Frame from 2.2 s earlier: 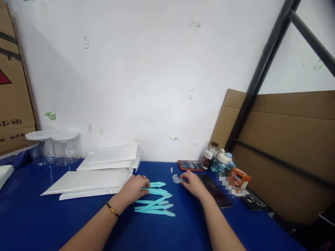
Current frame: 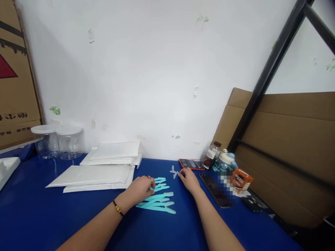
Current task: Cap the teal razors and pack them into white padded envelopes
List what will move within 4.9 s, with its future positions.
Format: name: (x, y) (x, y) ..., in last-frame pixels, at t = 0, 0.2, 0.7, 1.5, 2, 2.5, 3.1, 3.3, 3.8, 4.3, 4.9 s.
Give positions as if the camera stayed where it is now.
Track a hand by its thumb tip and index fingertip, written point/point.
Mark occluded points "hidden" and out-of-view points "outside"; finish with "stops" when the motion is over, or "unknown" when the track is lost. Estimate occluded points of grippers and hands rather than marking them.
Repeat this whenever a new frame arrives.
clear plastic razor cap: (178, 174) (178, 177) (177, 178) (168, 183) (169, 188) (170, 192) stops
clear plastic razor cap: (175, 176) (175, 176) (175, 176) (175, 176) (172, 173) (176, 177) (171, 180) (175, 183) (179, 181) (167, 182) (169, 184)
left hand: (152, 191)/(154, 190) (152, 191)/(153, 190) (152, 187)/(152, 188) (153, 185)/(153, 186) (151, 187)/(152, 186) (151, 185)/(151, 187) (151, 181)/(151, 183) (150, 181)/(151, 183) (150, 182)/(150, 184) (152, 184)/(152, 185) (153, 182)/(152, 183)
right hand: (180, 174)/(180, 175) (182, 178)/(181, 178) (177, 180)/(176, 179) (171, 184)/(165, 184) (173, 176)/(172, 176) (176, 177)/(174, 175) (173, 179)/(172, 178) (176, 182)/(176, 182) (182, 182)/(180, 182) (170, 185)/(167, 183) (173, 184)/(172, 184)

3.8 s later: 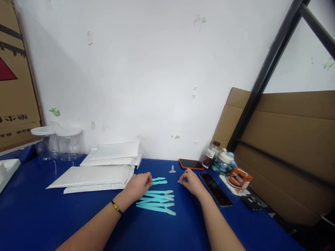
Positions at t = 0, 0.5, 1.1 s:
clear plastic razor cap: (179, 181) (167, 182) (169, 184)
right hand: (182, 182)/(180, 182) (170, 185)/(167, 184) (173, 184)/(172, 184)

